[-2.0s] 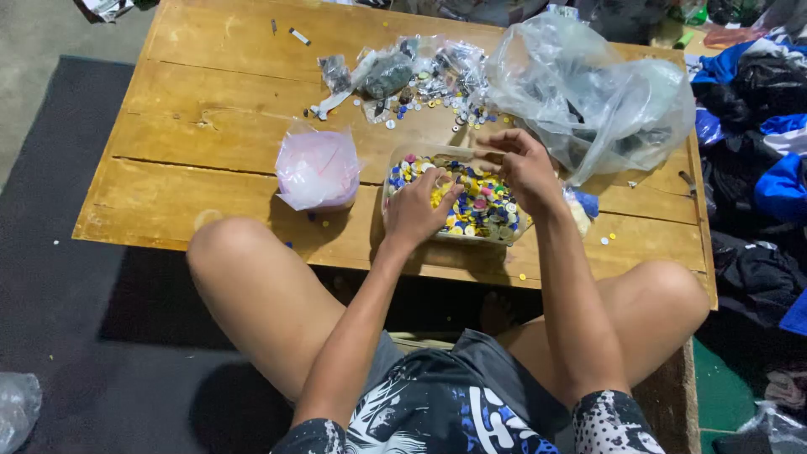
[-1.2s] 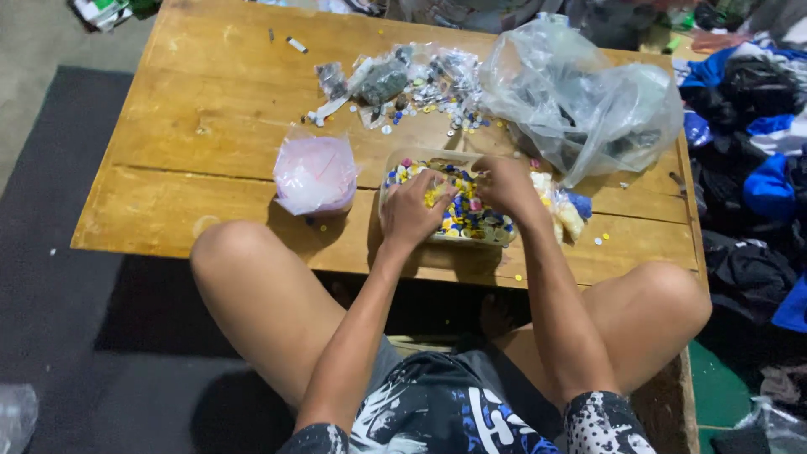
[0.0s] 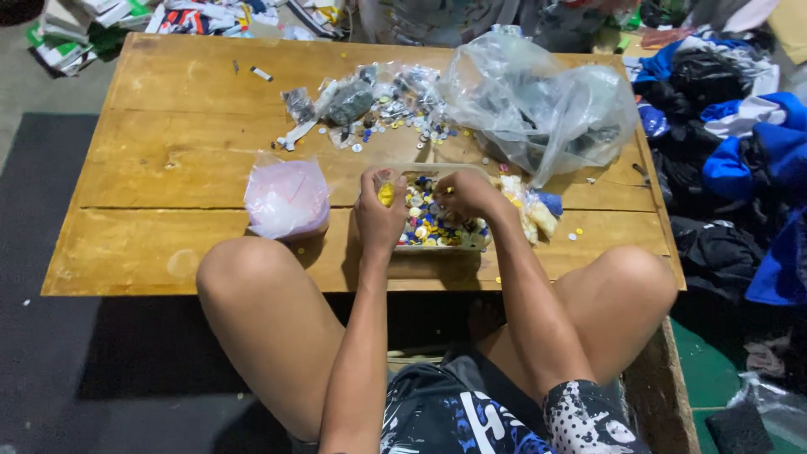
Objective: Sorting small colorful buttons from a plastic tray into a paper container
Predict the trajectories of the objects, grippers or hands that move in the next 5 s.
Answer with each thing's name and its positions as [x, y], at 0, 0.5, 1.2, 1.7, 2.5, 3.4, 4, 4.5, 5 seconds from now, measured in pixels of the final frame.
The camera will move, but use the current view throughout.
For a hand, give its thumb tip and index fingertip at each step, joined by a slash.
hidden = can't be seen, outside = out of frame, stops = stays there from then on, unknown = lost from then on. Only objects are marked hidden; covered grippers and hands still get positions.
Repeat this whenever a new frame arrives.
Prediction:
small clear plastic bag of yellow buttons: [386, 192] [402, 199] [398, 198] [395, 194] [375, 192] [385, 193] [388, 196] [407, 205] [417, 211]
left hand: [403, 178]/[387, 171] [425, 187]/[409, 178] [411, 187]/[401, 183] [406, 180]/[404, 180] [388, 175]/[389, 178] [402, 178]/[398, 178] [403, 181]/[400, 180] [429, 197]/[420, 189] [437, 220]/[428, 197]
right hand: [439, 202]/[438, 198] [426, 201]/[423, 200] [421, 226]/[417, 211] [434, 212]/[430, 194] [453, 198]/[438, 188] [437, 197]/[432, 191] [431, 202]/[427, 196] [442, 193]/[440, 185] [428, 192]/[425, 177]

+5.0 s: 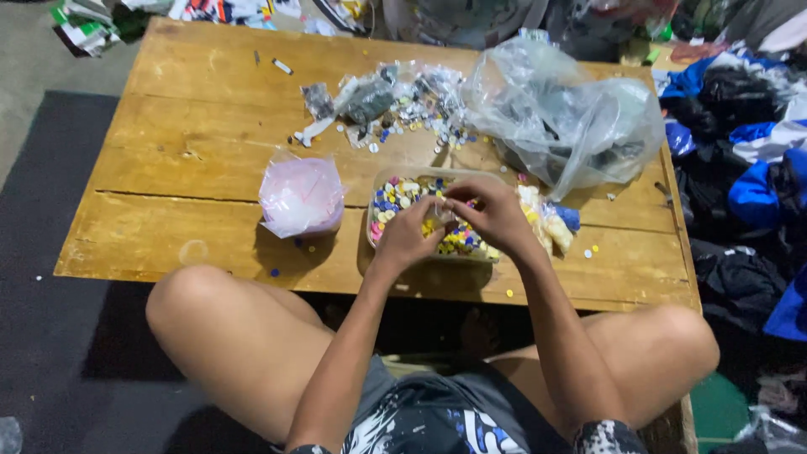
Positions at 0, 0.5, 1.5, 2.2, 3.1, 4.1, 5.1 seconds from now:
small clear plastic bag of yellow buttons: [432, 221] [397, 202] [394, 199] [397, 199] [408, 206] stops
left hand: [452, 231]/[445, 207] [418, 186]/[415, 184] [414, 188]/[406, 185] [415, 189]/[407, 185] [434, 202]/[417, 192] stops
right hand: [446, 203]/[444, 187] [439, 244]/[449, 214] [452, 211]/[444, 190] [471, 205]/[453, 177] [461, 236]/[458, 214] [460, 220]/[452, 201] [473, 212]/[459, 190]

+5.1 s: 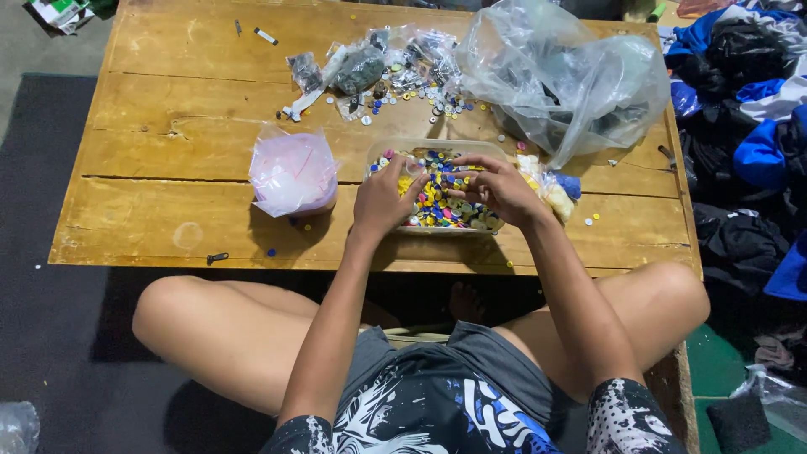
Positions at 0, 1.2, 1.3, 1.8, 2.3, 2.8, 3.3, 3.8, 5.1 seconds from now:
left hand: [428, 177]/[414, 169] [428, 176]/[412, 169] [428, 177]/[412, 169] [433, 197]/[423, 179] [432, 184]/[420, 173] [426, 171]/[410, 162] [426, 175]/[412, 165] [429, 179]/[415, 168] [432, 191]/[420, 177]
right hand: [471, 183]/[455, 161] [457, 179]/[449, 168] [455, 182]/[449, 169] [446, 173]/[443, 160] [461, 172]/[447, 163] [427, 198]/[427, 183] [447, 182]/[441, 169] [439, 186]/[440, 168] [447, 182]/[440, 174]

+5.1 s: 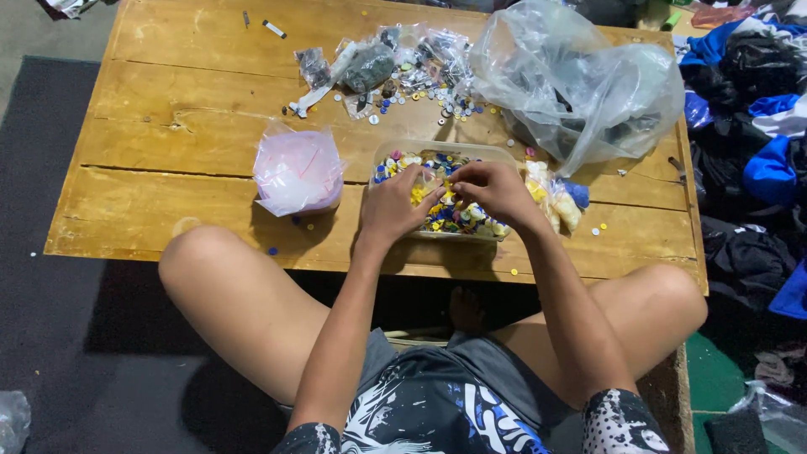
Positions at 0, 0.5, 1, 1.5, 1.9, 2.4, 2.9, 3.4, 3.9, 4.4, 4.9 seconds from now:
small clear plastic bag of yellow buttons: [421, 190] [422, 191] [428, 201] [429, 201] [429, 201] [429, 201] [432, 201] stops
left hand: [440, 197]/[428, 181] [443, 196]/[429, 182] [443, 214]/[437, 189] [448, 215]/[437, 192] [450, 215]/[440, 191] [432, 223]/[443, 184] [434, 220]/[448, 183] [438, 214]/[447, 177] [450, 215]/[448, 172] [451, 217]/[452, 181] [444, 213]/[452, 173]
right hand: [455, 188]/[449, 179] [467, 184]/[462, 174] [475, 179]/[460, 165] [452, 188]/[442, 176] [455, 182]/[443, 171] [473, 188]/[445, 176] [464, 177]/[452, 161] [484, 176]/[461, 155] [465, 169]/[456, 151] [463, 170]/[460, 149] [483, 162]/[476, 146]

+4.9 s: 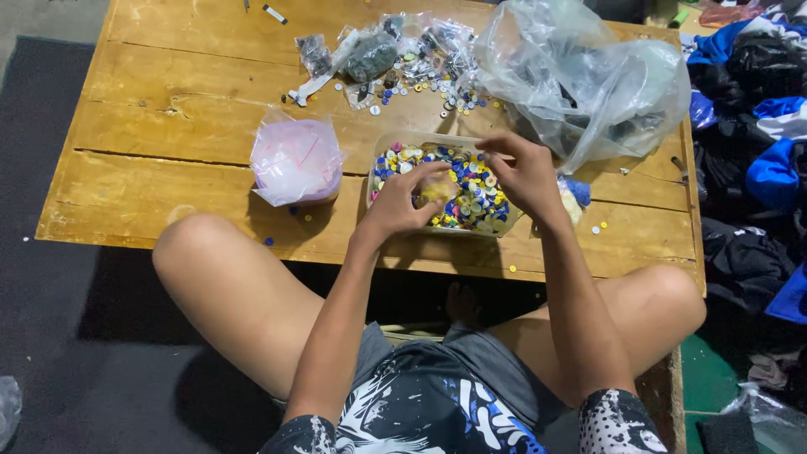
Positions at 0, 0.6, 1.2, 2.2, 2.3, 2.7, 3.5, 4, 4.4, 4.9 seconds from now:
small clear plastic bag of yellow buttons: [436, 190] [435, 191] [434, 180] [427, 178] [426, 175] [422, 178] [433, 181] [437, 187] [421, 174] [394, 138]
left hand: [444, 207]/[453, 166] [446, 211]/[451, 172] [438, 184]/[436, 166] [434, 181]/[428, 164] [434, 184]/[432, 167] [432, 186]/[431, 167] [448, 198]/[444, 167] [437, 208]/[444, 171] [437, 181]/[430, 159] [413, 133]/[401, 121]
right hand: [485, 156]/[478, 140] [473, 182]/[456, 177] [465, 181]/[456, 172] [451, 188]/[448, 175] [445, 184]/[443, 176] [445, 181]/[446, 175] [450, 169]/[449, 165] [446, 170]/[450, 171] [473, 164]/[475, 161] [422, 190]/[418, 176]

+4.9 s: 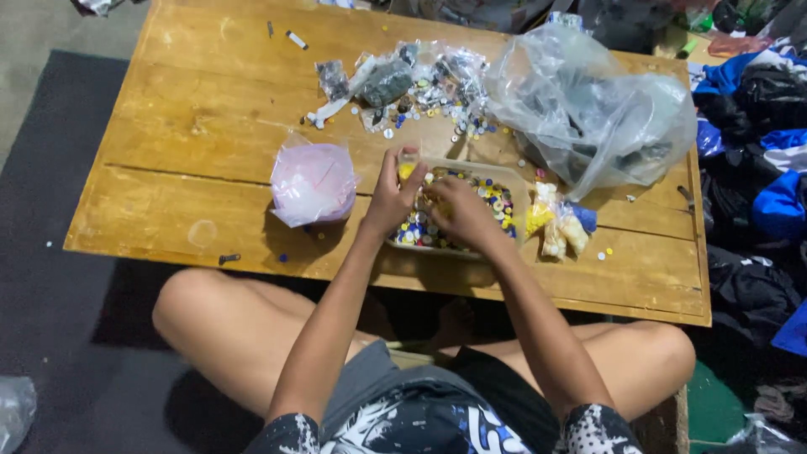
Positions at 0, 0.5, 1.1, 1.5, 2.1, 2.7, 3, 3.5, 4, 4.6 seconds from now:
small clear plastic bag of yellow buttons: [406, 166] [405, 180] [410, 186] [416, 197] [422, 196] [426, 201] stops
left hand: [424, 163]/[413, 150] [426, 173]/[419, 160] [432, 180]/[425, 168] [441, 191]/[436, 177] [447, 195]/[442, 177] [451, 201]/[448, 183] [453, 208]/[449, 187] [449, 205]/[442, 189] stops
right hand: [431, 214]/[428, 201] [470, 218]/[465, 210] [450, 220]/[444, 190] [457, 211]/[452, 198] [474, 213]/[462, 195] [479, 205]/[475, 189] [468, 204]/[467, 187] [482, 190]/[477, 174] [481, 191]/[471, 186] [467, 199]/[466, 190]

